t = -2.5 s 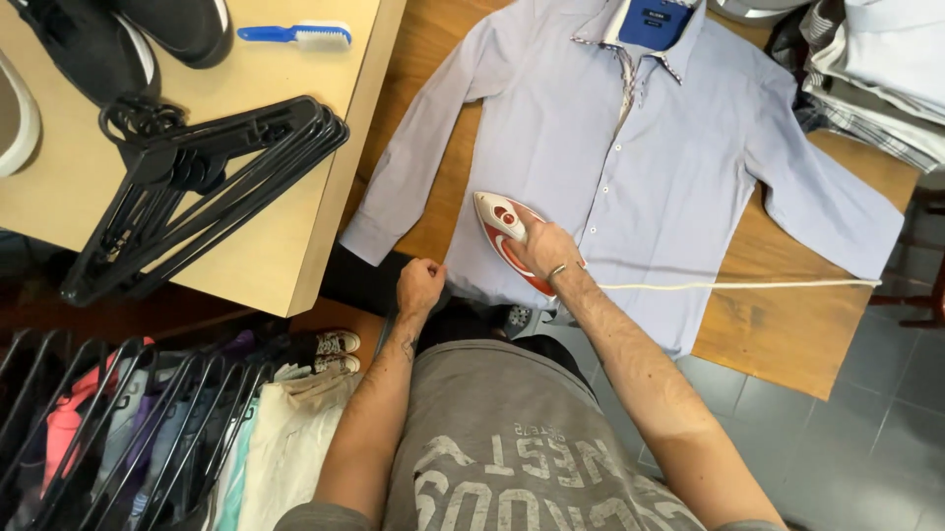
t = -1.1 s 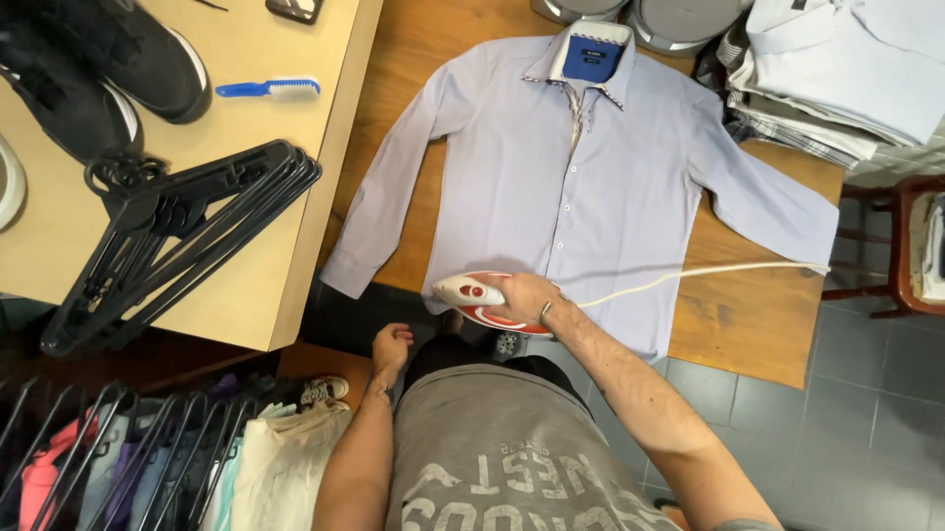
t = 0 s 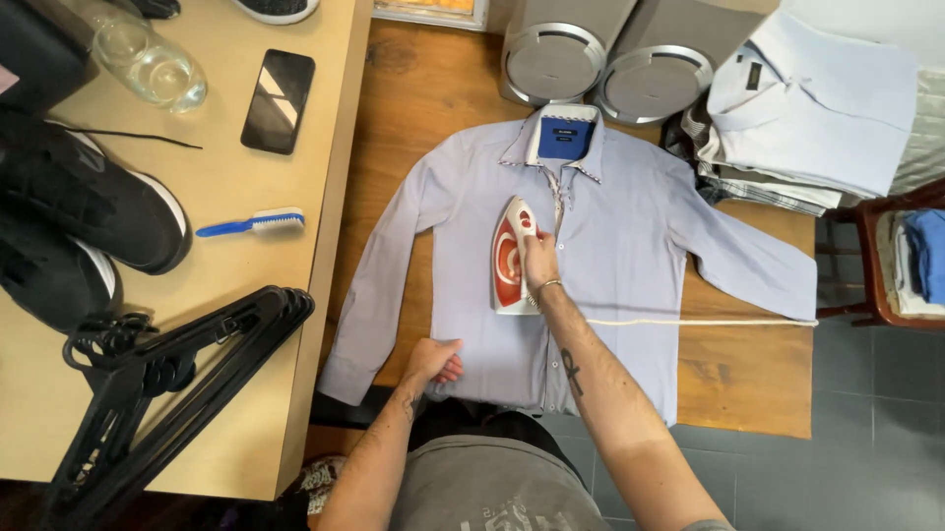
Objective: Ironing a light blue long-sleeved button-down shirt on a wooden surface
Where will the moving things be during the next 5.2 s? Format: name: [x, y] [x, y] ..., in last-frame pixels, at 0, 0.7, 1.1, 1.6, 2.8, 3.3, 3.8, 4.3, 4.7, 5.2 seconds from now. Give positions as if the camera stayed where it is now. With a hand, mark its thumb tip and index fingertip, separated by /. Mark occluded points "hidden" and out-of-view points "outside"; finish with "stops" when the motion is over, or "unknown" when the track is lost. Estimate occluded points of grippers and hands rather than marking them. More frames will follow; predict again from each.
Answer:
red and white steam iron: [514, 260] [517, 214] [495, 290] [498, 321] [815, 318] [853, 387] [817, 372] [808, 371] [792, 370] [791, 373]
light blue long-sleeved shirt: [558, 265] [531, 276] [552, 268] [556, 268] [567, 273] [575, 278] [574, 277] [573, 283] stops
left hand: [462, 342]/[461, 365] [463, 340]/[464, 365] [461, 349]/[465, 368] [474, 391]/[467, 374] [466, 383]/[458, 381] stops
right hand: [526, 235]/[535, 234] [540, 194]/[545, 192] [512, 281]/[511, 278] [505, 301]/[507, 292] [806, 338]/[817, 330] [813, 406]/[822, 377] [787, 397]/[796, 378] [780, 393]/[789, 365] [768, 392]/[782, 375] [785, 406]/[806, 414]

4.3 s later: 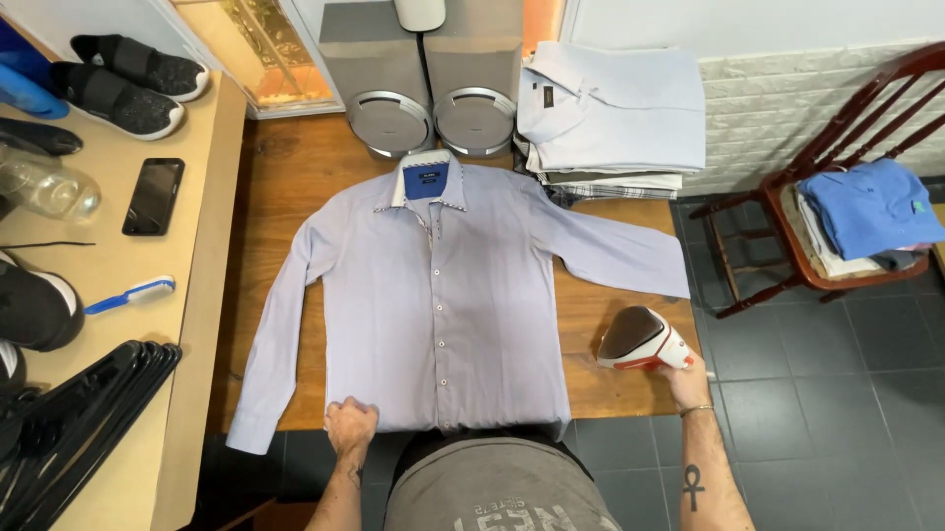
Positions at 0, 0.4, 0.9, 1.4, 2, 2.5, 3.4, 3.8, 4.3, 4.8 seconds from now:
light blue long-sleeved shirt: [439, 302] [438, 302] [438, 305] [439, 302] [438, 295] [436, 296] [470, 296] [472, 321] [480, 358] [465, 486]
left hand: [368, 408]/[361, 409] [369, 407]/[361, 407] [366, 412]/[360, 404] [360, 414]/[364, 406] [356, 369]/[355, 358] [315, 229]/[298, 219] [426, 211]/[446, 190] [487, 237]/[496, 230] [425, 271]/[401, 273] [395, 504]/[385, 505]
right hand: [652, 370]/[657, 341] [655, 374]/[665, 355] [682, 386]/[701, 390] [574, 412]/[590, 420] [520, 380]/[512, 392] [506, 404]/[498, 410] [462, 337]/[472, 327] [443, 352]/[452, 346] [544, 446]/[542, 423] [615, 478]/[604, 467]

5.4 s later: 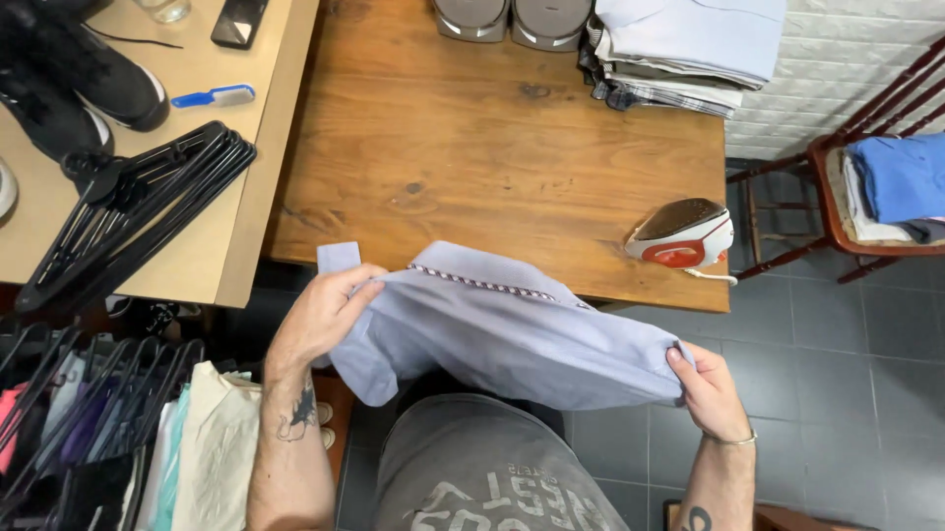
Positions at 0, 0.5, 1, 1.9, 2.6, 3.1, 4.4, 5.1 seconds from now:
light blue long-sleeved shirt: [509, 336] [483, 304] [494, 86] [471, 151] [469, 140] [470, 167] [503, 176] [485, 184]
left hand: [381, 284]/[391, 286] [352, 215]/[361, 215] outside [499, 237]/[511, 220] [526, 227]/[506, 211] [527, 247]/[521, 235] [381, 238]/[373, 236] [366, 116]/[333, 108]
right hand: [670, 350]/[667, 376] [641, 323]/[623, 314] [666, 34]/[653, 26] [560, 257]/[598, 234] [812, 97]/[815, 105] [765, 196]/[768, 203] [616, 361]/[626, 366] [509, 249]/[517, 252]

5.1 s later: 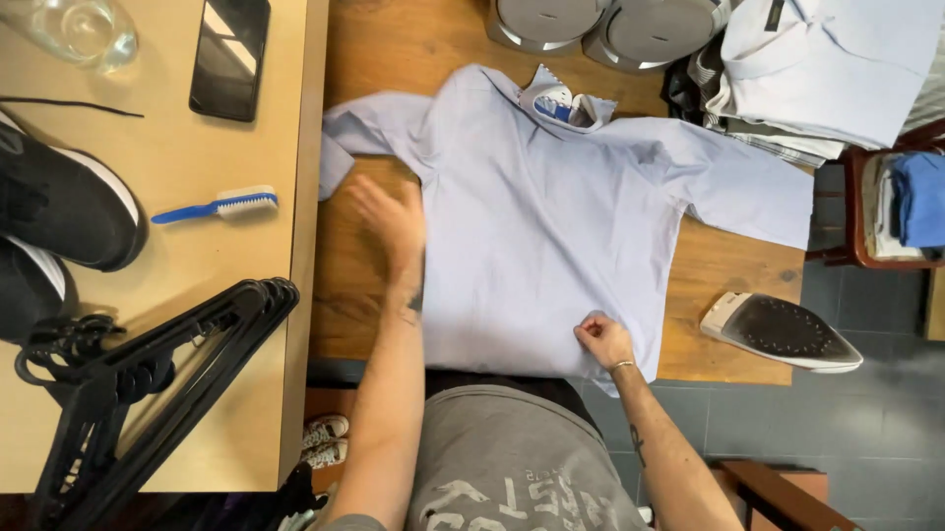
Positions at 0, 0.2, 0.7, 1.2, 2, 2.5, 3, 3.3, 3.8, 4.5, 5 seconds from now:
light blue long-sleeved shirt: [539, 243] [548, 240] [536, 264] [545, 264] [554, 233] [544, 236] [545, 220] [543, 225] [547, 230] [543, 238] [543, 238]
left hand: [417, 199]/[370, 185] [466, 244]/[440, 208] [438, 292]/[430, 262] [503, 172]/[519, 140] [535, 94]/[527, 72] [471, 82]/[455, 90] [482, 74]/[472, 76] [498, 126]/[489, 93] [560, 127]/[566, 93] [536, 182]/[528, 146] [493, 217]/[482, 183]
right hand: [575, 335]/[581, 333] [598, 338]/[608, 337] [608, 366]/[625, 368] [602, 210]/[609, 180] [632, 100]/[634, 89] [619, 143]/[637, 114] [618, 136]/[641, 110] [597, 136]/[623, 103] [567, 130]/[582, 98] [602, 200]/[632, 171] [618, 284]/[650, 259]

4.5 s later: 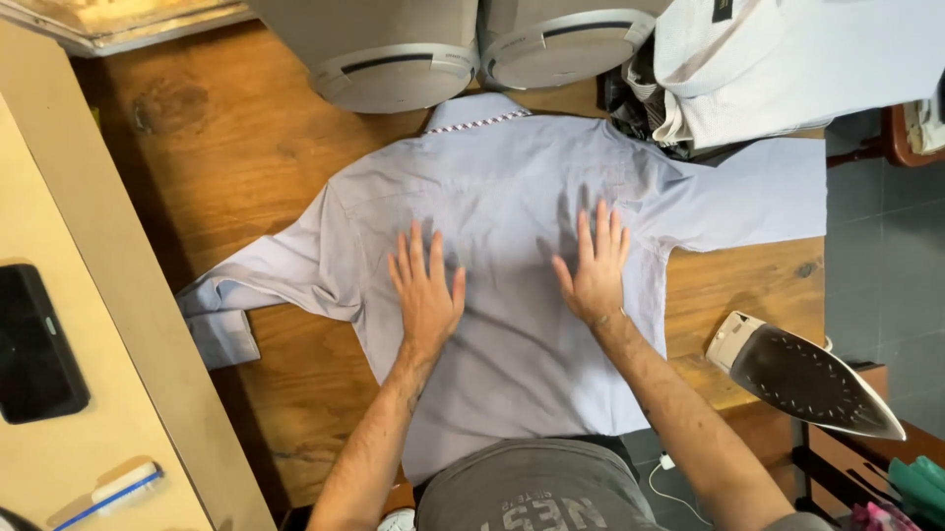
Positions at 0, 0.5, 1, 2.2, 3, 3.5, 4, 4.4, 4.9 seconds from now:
red and white steam iron: [802, 376] [802, 376] [802, 376] [802, 376] [806, 381] [788, 447] [696, 440] [637, 362] [595, 243]
light blue long-sleeved shirt: [502, 280] [502, 280] [502, 280] [502, 280] [502, 280] [502, 280] [468, 274] [504, 290] [504, 290]
left hand: [463, 269]/[440, 232] [429, 318]/[401, 290] [410, 354]/[389, 330] [444, 460]/[416, 442] [452, 461]/[424, 455] [529, 295]/[510, 276] [637, 186]/[623, 175] [612, 176]/[622, 151] [529, 178]/[544, 136]
right hand: [549, 258]/[577, 215] [594, 341]/[625, 304] [610, 428]/[633, 394] [676, 444]/[673, 423] [792, 401]/[803, 371] [768, 444]/[778, 426] [673, 445]/[690, 423] [621, 365]/[642, 351] [586, 235]/[610, 199]

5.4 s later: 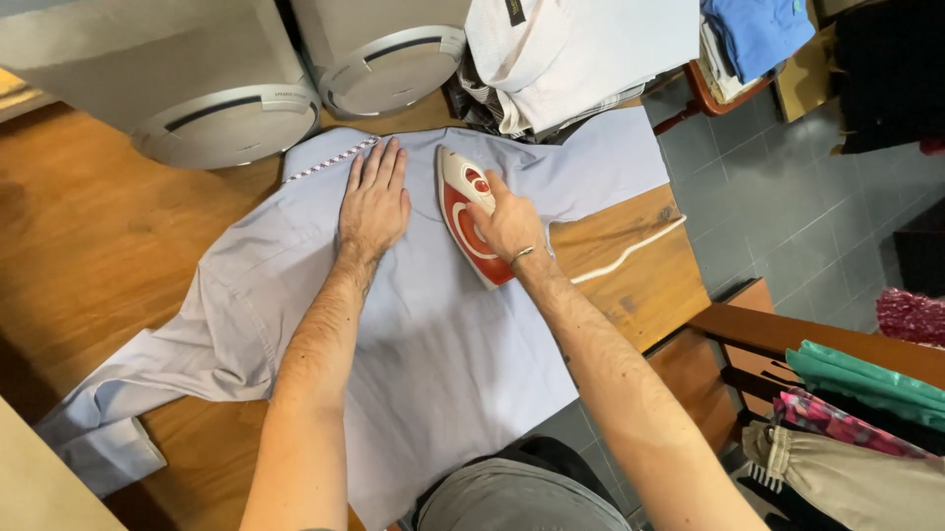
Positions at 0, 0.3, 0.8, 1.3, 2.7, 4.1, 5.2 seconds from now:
red and white steam iron: [475, 215] [480, 221] [511, 284] [540, 304] [536, 310] [517, 362] [568, 363]
left hand: [405, 193]/[403, 151] [405, 194]/[405, 149] [412, 190]/[405, 147] [416, 188]/[409, 145] [432, 265]/[428, 229] [414, 257]/[419, 231] [410, 257]/[419, 231]
right hand: [471, 204]/[487, 175] [476, 215]/[491, 184] [511, 284]/[527, 253] [546, 302]/[564, 271] [535, 311]/[552, 281] [514, 387]/[512, 341] [571, 368]/[586, 336]

